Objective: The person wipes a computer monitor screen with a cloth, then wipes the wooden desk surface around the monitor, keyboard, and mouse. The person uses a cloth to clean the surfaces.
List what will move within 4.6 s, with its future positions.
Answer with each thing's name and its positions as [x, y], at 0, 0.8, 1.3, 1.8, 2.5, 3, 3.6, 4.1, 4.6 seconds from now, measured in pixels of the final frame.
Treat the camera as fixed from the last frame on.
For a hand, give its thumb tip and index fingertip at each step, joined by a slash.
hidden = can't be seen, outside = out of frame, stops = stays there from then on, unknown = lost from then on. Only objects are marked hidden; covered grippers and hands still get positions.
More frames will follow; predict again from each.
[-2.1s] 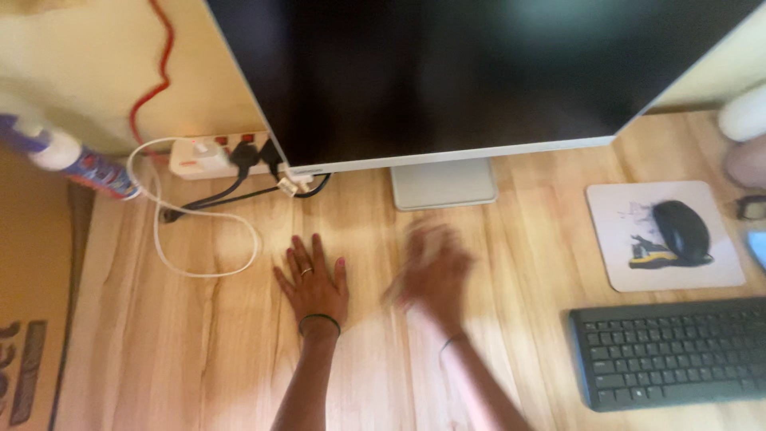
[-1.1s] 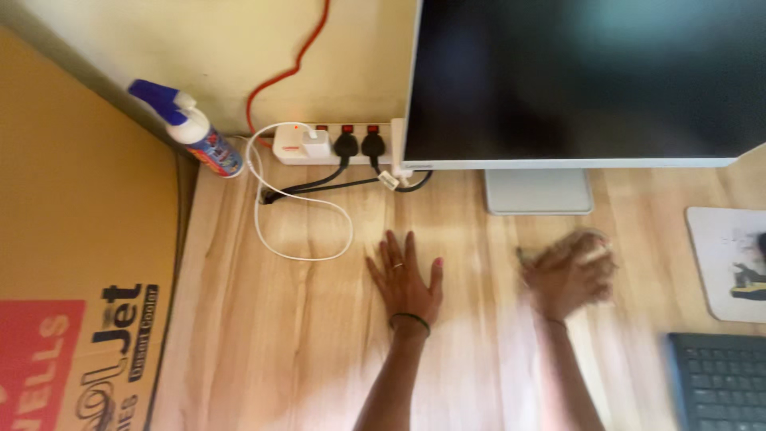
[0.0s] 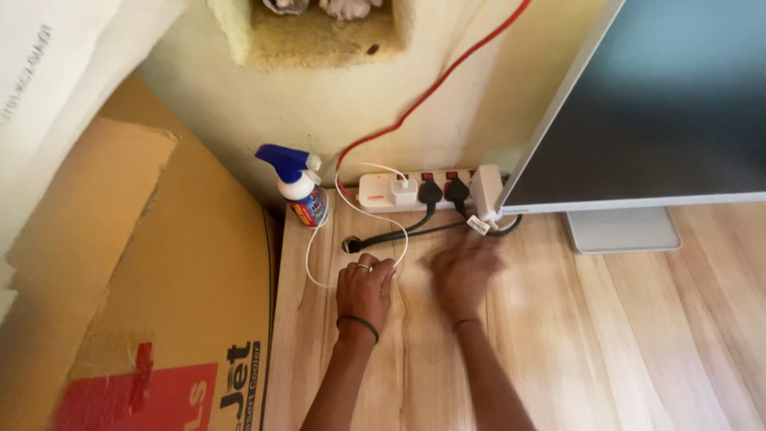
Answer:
pink and white cloth: [469, 254] [357, 303] [442, 324] [283, 306] [396, 354] [390, 352] [405, 335] [555, 300] [547, 339]
white charging cable: [357, 220] [377, 223] [377, 227] [371, 227] stops
left hand: [392, 269]/[392, 262] [421, 260]/[419, 255] [437, 250]/[433, 245] [421, 259]/[414, 239] [331, 317]/[302, 286] [342, 324]/[304, 289] [335, 317]/[307, 284] [337, 319]/[304, 288] [320, 336]/[298, 306]
right hand: [440, 255]/[466, 230] [389, 346]/[388, 322] [411, 331]/[421, 301] [286, 335]/[287, 299] [401, 389]/[383, 357] [454, 377]/[455, 345] [477, 334]/[491, 303] [543, 308]/[563, 281] [525, 354]/[564, 326]

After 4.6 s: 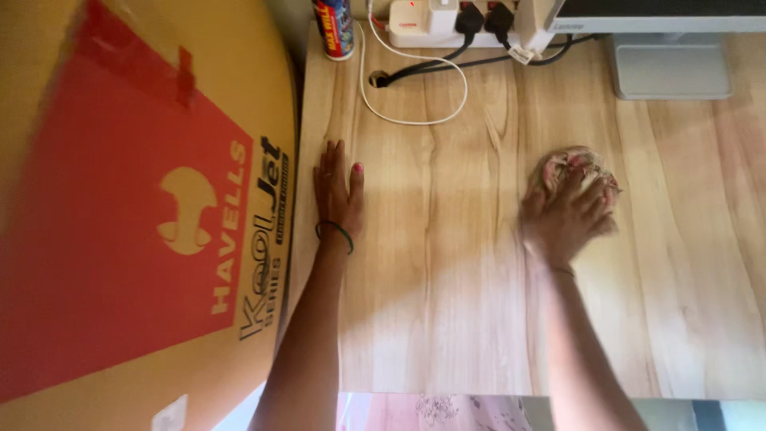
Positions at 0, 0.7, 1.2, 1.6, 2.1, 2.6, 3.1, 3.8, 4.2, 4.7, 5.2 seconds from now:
pink and white cloth: [577, 177] [466, 264] [386, 284] [448, 229] [648, 283] [353, 388] [414, 250] [380, 248] [696, 221] [550, 222] [375, 266]
left hand: [358, 167]/[338, 142] [344, 202]/[328, 173] [343, 215]/[333, 184] [342, 219]/[328, 187] [346, 223]/[334, 196] [332, 221]/[331, 194] [359, 240]/[335, 202] [355, 248]/[328, 213] [356, 246]/[325, 212] [351, 242]/[321, 209] [343, 240]/[309, 206]
right hand: [552, 194]/[596, 164] [458, 277]/[460, 271] [406, 303]/[405, 279] [491, 246]/[510, 222] [613, 284]/[657, 265] [349, 412]/[334, 413] [401, 291]/[416, 256] [372, 286]/[372, 253] [649, 215]/[690, 206] [544, 265]/[545, 250] [384, 303]/[371, 275]

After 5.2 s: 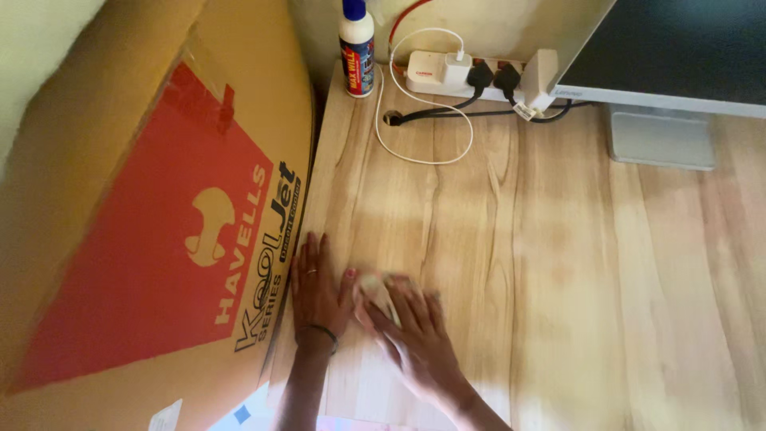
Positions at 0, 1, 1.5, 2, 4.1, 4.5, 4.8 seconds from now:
pink and white cloth: [378, 296] [343, 216] [548, 163] [605, 233] [656, 359] [346, 344] [602, 344]
left hand: [351, 268]/[321, 232] [353, 254]/[319, 220] [354, 258]/[321, 228] [351, 261]/[322, 232] [352, 269]/[335, 243] [347, 266]/[338, 239] [348, 268]/[330, 237]
right hand: [384, 334]/[374, 305] [349, 257]/[345, 236] [496, 198]/[522, 170] [591, 254]/[619, 234] [635, 365]/[639, 346] [294, 365]/[311, 334] [561, 351]/[589, 339]

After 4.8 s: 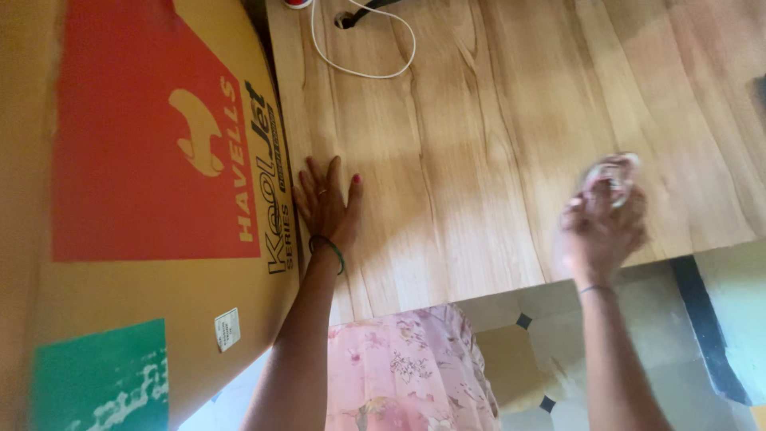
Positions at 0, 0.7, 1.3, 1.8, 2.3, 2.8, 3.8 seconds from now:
pink and white cloth: [612, 180] [667, 179] [483, 179] [381, 205] [644, 145] [426, 241] [690, 181]
left hand: [359, 181]/[332, 158] [365, 178]/[335, 155] [367, 206]/[340, 171] [354, 195]/[338, 169] [347, 191]/[332, 167] [330, 190]/[326, 167] [339, 240]/[327, 212]
right hand: [575, 199]/[599, 180] [625, 196]/[656, 167] [483, 208]/[482, 191] [383, 245]/[375, 223] [607, 155]/[612, 134] [428, 258]/[419, 263] [647, 198]/[665, 180]

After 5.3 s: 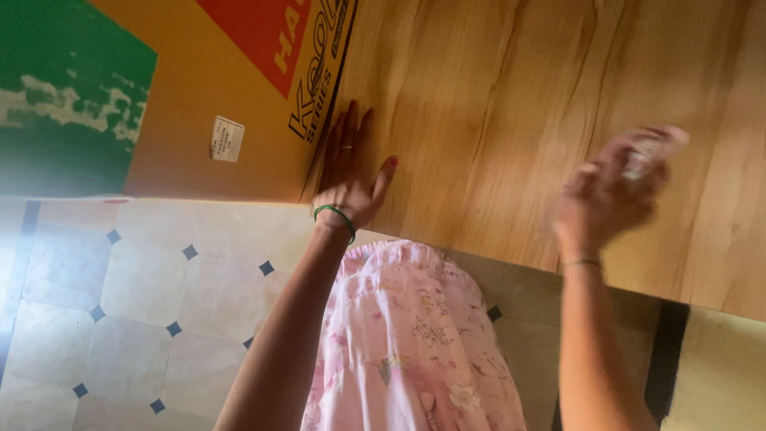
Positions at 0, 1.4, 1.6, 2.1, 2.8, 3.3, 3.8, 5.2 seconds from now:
pink and white cloth: [644, 152] outside [362, 146] [627, 83] [597, 92] [758, 85] outside outside
left hand: [391, 162]/[365, 112] [367, 138]/[337, 97] [365, 146]/[343, 109] [406, 161]/[379, 110] [436, 139]/[406, 87] [435, 130]/[401, 84] [430, 124]/[396, 81] [434, 124]/[401, 80]
right hand: [583, 156]/[599, 129] [369, 36]/[375, 3] [363, 209]/[367, 163] [600, 137]/[597, 88] [555, 123]/[572, 97] [694, 94]/[729, 74] outside outside

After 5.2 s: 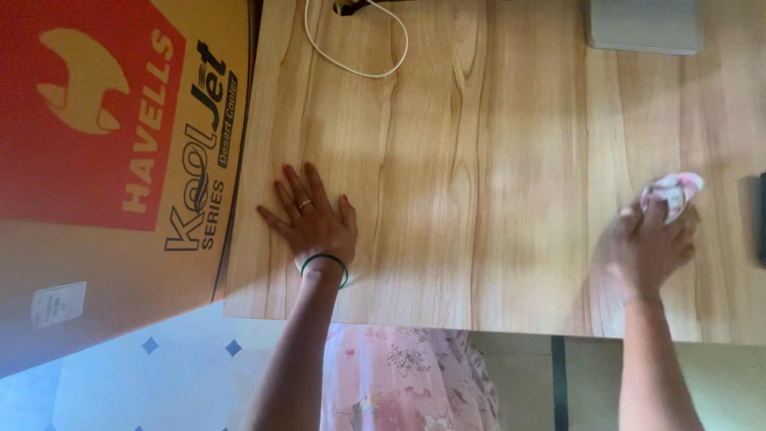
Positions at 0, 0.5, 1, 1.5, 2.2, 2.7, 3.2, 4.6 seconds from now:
pink and white cloth: [671, 195] [512, 236] [403, 253] [463, 227] [400, 176] [571, 92] [690, 111] [699, 262]
right hand: [626, 203]/[644, 199] [503, 276]/[501, 269] [421, 289]/[411, 275] [446, 264]/[462, 233] [382, 212]/[394, 195] [547, 94]/[581, 62] [666, 108]/[716, 87] [656, 266]/[685, 253]

